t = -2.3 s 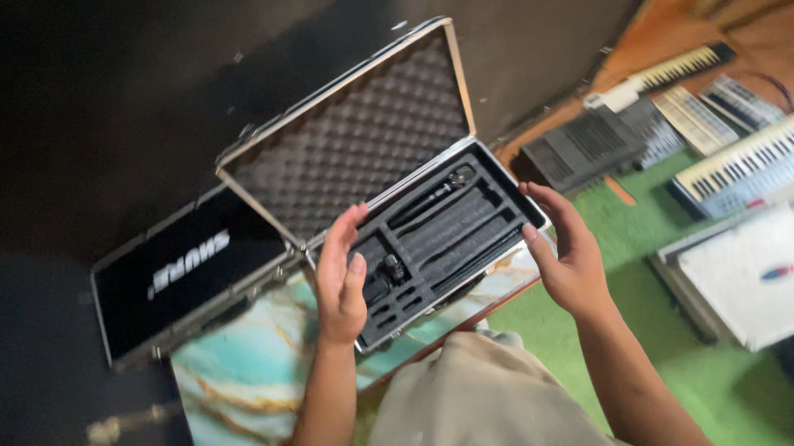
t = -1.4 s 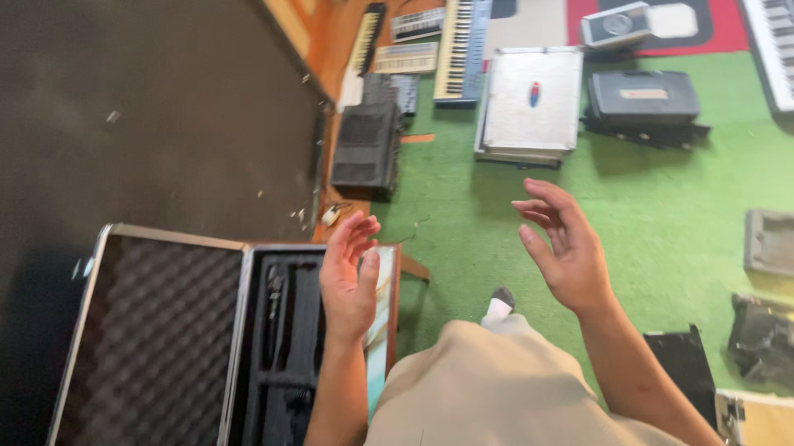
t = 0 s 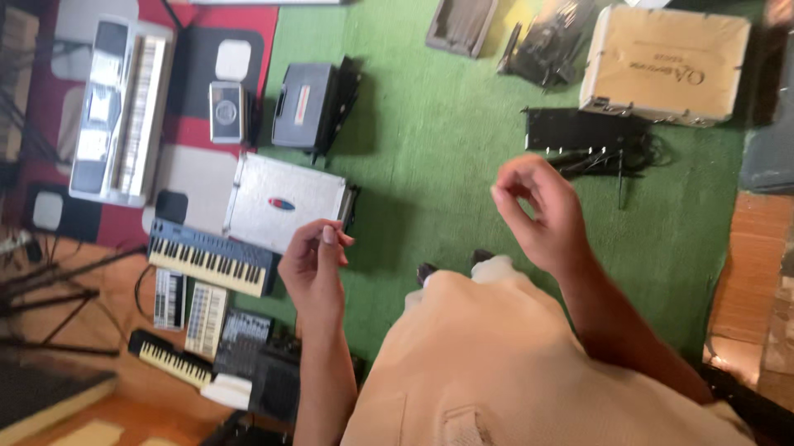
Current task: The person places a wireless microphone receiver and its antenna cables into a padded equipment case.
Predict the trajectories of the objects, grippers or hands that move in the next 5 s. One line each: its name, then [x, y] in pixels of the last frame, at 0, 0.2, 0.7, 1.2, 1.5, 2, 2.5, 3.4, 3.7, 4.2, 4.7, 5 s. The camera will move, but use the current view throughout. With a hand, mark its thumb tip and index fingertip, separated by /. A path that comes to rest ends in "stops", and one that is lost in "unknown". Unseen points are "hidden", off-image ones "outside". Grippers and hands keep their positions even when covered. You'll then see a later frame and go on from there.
left hand: [330, 229]/[336, 223] [349, 207]/[343, 181] [490, 154]/[488, 113] [584, 153]/[585, 111] [558, 148]/[556, 108] [533, 132]/[533, 141] [544, 100]/[518, 118] outside outside outside outside outside
right hand: [498, 193]/[503, 184] [533, 194]/[529, 181] [684, 216]/[699, 195] [753, 227]/[773, 200] [731, 199]/[744, 174] [722, 178]/[714, 174] [716, 143]/[734, 175] outside outside outside outside outside

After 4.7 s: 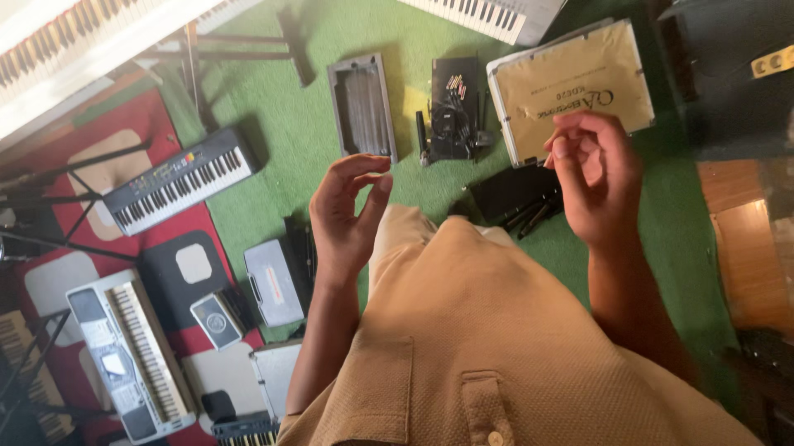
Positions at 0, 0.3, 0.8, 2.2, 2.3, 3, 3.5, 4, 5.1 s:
black wireless bodypack receiver with antenna: [447, 124] [447, 124] [447, 124] [447, 124] [447, 124] [447, 124] [447, 124] [447, 126] [442, 72]
left hand: [385, 181]/[378, 164] [384, 130]/[376, 103] [329, 85]/[330, 56] [400, 74]/[406, 69] [401, 77]/[407, 74] [421, 108]/[421, 105] [437, 123]/[432, 119] [444, 132]/[438, 121] [435, 86]/[427, 71]
right hand: [556, 143]/[560, 127] [539, 121]/[542, 103] [467, 110]/[470, 94] [497, 87]/[499, 70] [497, 90]/[498, 75] [473, 126]/[475, 118] [459, 130]/[463, 123] [452, 136]/[457, 130] [452, 86]/[458, 73]

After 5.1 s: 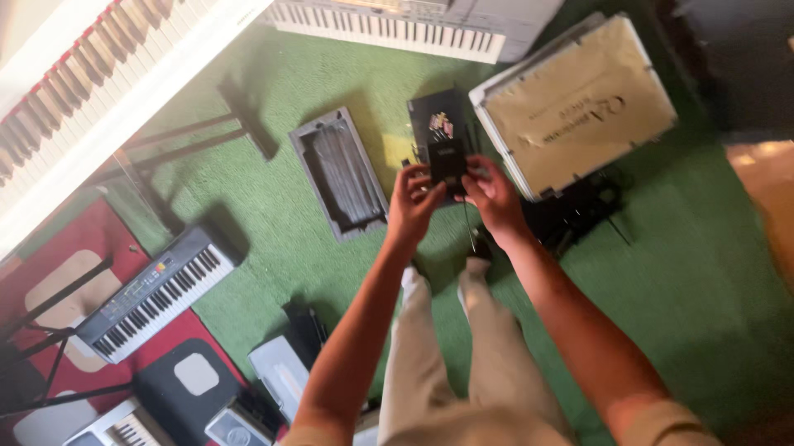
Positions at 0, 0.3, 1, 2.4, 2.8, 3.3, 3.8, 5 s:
black wireless bodypack receiver with antenna: [447, 165] [487, 191] [592, 353] [754, 445] outside outside outside outside
left hand: [444, 186]/[426, 165] [477, 226]/[450, 188] [534, 368]/[492, 309] outside/[650, 380] outside/[665, 386] outside outside/[648, 425] outside/[622, 444]
right hand: [465, 180]/[468, 159] [517, 211]/[516, 177] [639, 364]/[632, 292] [780, 389]/outside [756, 410]/[757, 374] [724, 379]/[758, 361] [723, 426]/[758, 436] outside

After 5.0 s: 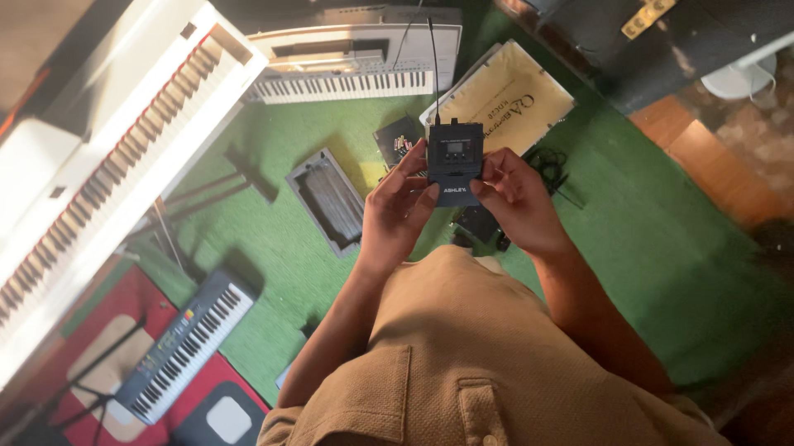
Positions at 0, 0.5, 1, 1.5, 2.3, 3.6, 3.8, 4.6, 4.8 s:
black wireless bodypack receiver with antenna: [455, 164] [400, 197] [456, 249] [591, 351] outside outside outside outside outside
left hand: [435, 189]/[422, 141] [370, 226]/[369, 167] [415, 269]/[439, 212] [548, 347]/[584, 314] outside outside outside outside outside
right hand: [473, 185]/[487, 180] [410, 229]/[428, 218] [449, 289]/[479, 276] [565, 384]/[604, 385] outside outside outside outside outside

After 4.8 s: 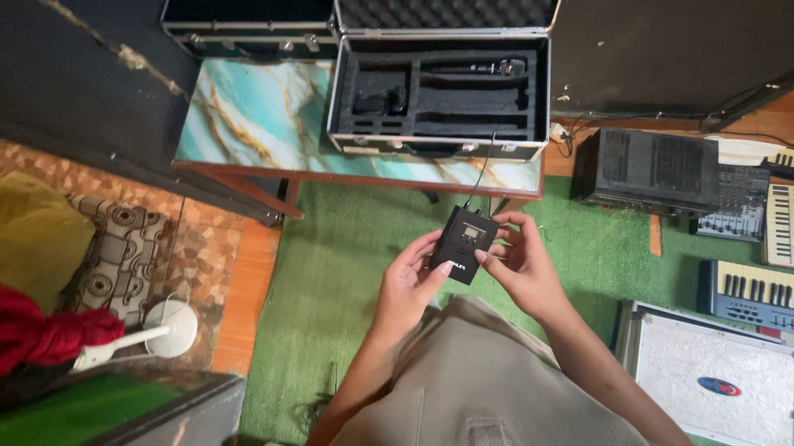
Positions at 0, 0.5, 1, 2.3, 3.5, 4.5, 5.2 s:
black wireless bodypack receiver with antenna: [464, 244] [435, 166] [421, 114] [455, 71] [436, 94] [438, 89] [437, 86]
left hand: [448, 268]/[441, 232] [415, 174]/[420, 153] [398, 110]/[403, 99] [434, 67]/[432, 51] [429, 98]/[430, 75] [431, 106]/[429, 88] [428, 105]/[429, 87]
right hand: [482, 258]/[496, 221] [465, 161]/[472, 158] [446, 125]/[455, 118] [475, 84]/[484, 65] [454, 107]/[462, 97] [453, 101]/[453, 85] [450, 103]/[449, 84]

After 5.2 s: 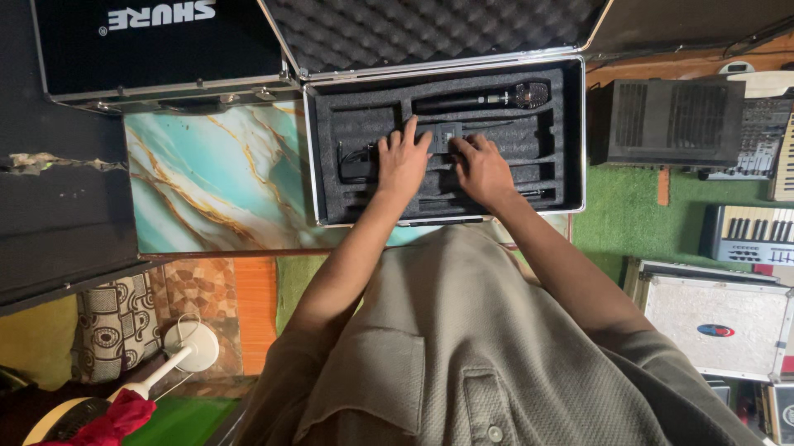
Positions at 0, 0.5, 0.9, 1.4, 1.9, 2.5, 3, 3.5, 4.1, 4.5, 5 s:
left hand: [429, 157]/[427, 135] [436, 152]/[426, 117] [445, 176]/[431, 124] [431, 182]/[425, 151] [398, 186]/[376, 214] [472, 241]/[497, 217] [627, 343]/[664, 331] outside outside outside outside
right hand: [459, 164]/[454, 138] [476, 157]/[478, 123] [544, 167]/[553, 119] [567, 173]/[566, 149] [528, 207]/[530, 226] [575, 328]/[603, 305] outside outside outside outside outside

